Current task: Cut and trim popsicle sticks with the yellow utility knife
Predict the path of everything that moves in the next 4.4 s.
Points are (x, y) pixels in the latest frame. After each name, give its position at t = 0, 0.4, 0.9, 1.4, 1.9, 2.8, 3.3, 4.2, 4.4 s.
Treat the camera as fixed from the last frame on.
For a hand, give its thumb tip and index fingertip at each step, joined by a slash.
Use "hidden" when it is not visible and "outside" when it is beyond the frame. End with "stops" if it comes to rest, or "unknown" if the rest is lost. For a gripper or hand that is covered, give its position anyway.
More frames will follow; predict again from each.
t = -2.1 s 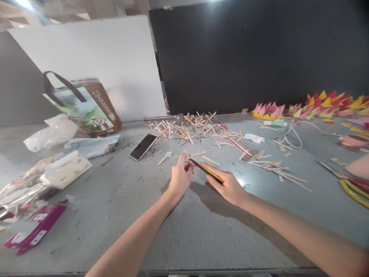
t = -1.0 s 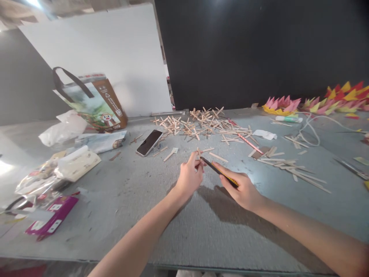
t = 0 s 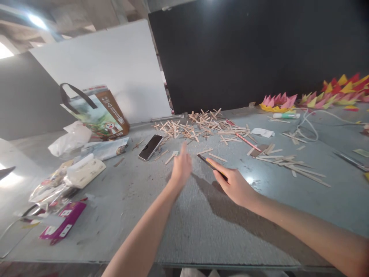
yellow and black utility knife: (213, 168) (223, 164) (224, 162) (225, 161) (224, 161) (229, 152) (225, 169) stops
wooden popsicle stick: (190, 157) (185, 155) (203, 160) (205, 167) (205, 168) (205, 170) (208, 175) stops
left hand: (184, 157)/(183, 143) (191, 159)/(184, 146) (207, 171)/(204, 152) (209, 175)/(207, 162) (210, 175)/(208, 161) (213, 180)/(209, 165) (213, 188)/(211, 165) stops
right hand: (216, 173)/(208, 160) (225, 169)/(217, 155) (225, 166)/(219, 154) (225, 166)/(220, 154) (223, 165)/(220, 162) (228, 157)/(223, 152) (229, 170)/(229, 172) (222, 172)/(219, 172) (223, 173)/(225, 173)

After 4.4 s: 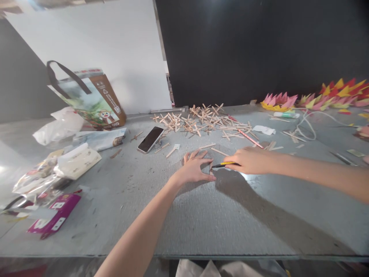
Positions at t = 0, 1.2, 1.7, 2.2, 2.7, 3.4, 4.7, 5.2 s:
yellow and black utility knife: (227, 165) (214, 160) (213, 162) (213, 162) (216, 161) stops
right hand: (228, 167)/(229, 167) (214, 164)/(219, 160) (216, 165)/(219, 160) (217, 165)/(219, 163) (216, 166)/(226, 161) (217, 168)/(232, 160) (223, 160)/(218, 161) (223, 161)/(217, 160)

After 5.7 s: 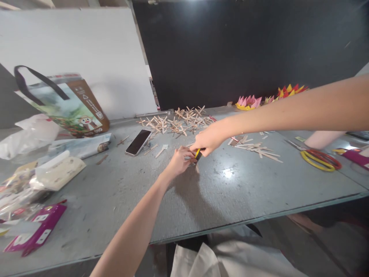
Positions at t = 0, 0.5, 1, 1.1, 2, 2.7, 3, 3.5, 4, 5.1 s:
yellow and black utility knife: (199, 153) (199, 154) (197, 155) (197, 155) (196, 158) (197, 158) (198, 158) (197, 159) (196, 161) (197, 158)
left hand: (196, 160)/(196, 161) (196, 161)/(196, 162) (194, 161)/(194, 162) (190, 159)/(193, 159) (199, 174)/(198, 162) stops

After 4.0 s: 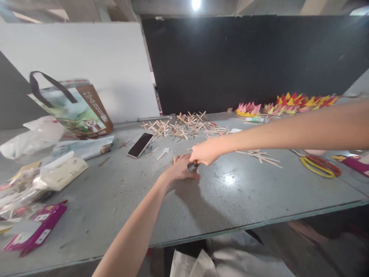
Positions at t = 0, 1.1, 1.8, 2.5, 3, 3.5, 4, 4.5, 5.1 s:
yellow and black utility knife: (197, 164) (198, 161) (199, 159) (209, 152) (207, 159) (199, 162) (198, 163) (198, 163) (193, 165)
wooden popsicle stick: (196, 171) (196, 170) (196, 169) (199, 164) (193, 170) stops
left hand: (199, 178)/(200, 164) (199, 177)/(199, 165) (199, 177)/(200, 164) (195, 167)/(198, 166) (193, 161)/(197, 161) (195, 164)/(195, 164) (194, 163)/(194, 163) stops
right hand: (203, 162)/(200, 165) (201, 160)/(200, 163) (202, 160)/(201, 161) (213, 155)/(209, 157) (209, 160)/(205, 163) (201, 162)/(197, 166) (200, 163)/(196, 167) (201, 163)/(196, 167) (197, 162)/(199, 167)

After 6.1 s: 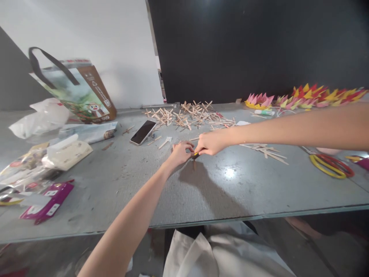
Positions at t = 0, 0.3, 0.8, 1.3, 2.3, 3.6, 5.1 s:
yellow and black utility knife: (198, 153) (199, 153) (197, 155) (192, 154) (192, 154) (210, 148) (209, 149)
wooden popsicle stick: (193, 163) (194, 163) (193, 162) (188, 162) (189, 161) (194, 151) (193, 144)
left hand: (194, 154)/(194, 155) (197, 153)/(194, 155) (194, 153)/(193, 155) (190, 151)/(192, 152) (187, 166)/(197, 155) (195, 157)/(195, 144) (198, 153)/(193, 139)
right hand: (201, 154)/(200, 158) (203, 152)/(206, 158) (205, 153)/(203, 157) (197, 153)/(197, 153) (197, 153)/(197, 153) (212, 149)/(203, 144) (211, 151)/(203, 144)

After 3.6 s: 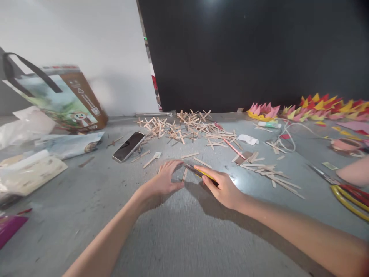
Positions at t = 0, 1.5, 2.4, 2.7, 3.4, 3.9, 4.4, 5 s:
wooden popsicle stick: (185, 174) (183, 165) (185, 164) (185, 162) stops
left hand: (184, 183)/(186, 165) (188, 177)/(184, 159) (186, 174)/(188, 165) (187, 170)/(189, 166) (190, 169)/(191, 178) (189, 168)/(191, 176) (188, 168)/(189, 178) (192, 170)/(194, 177)

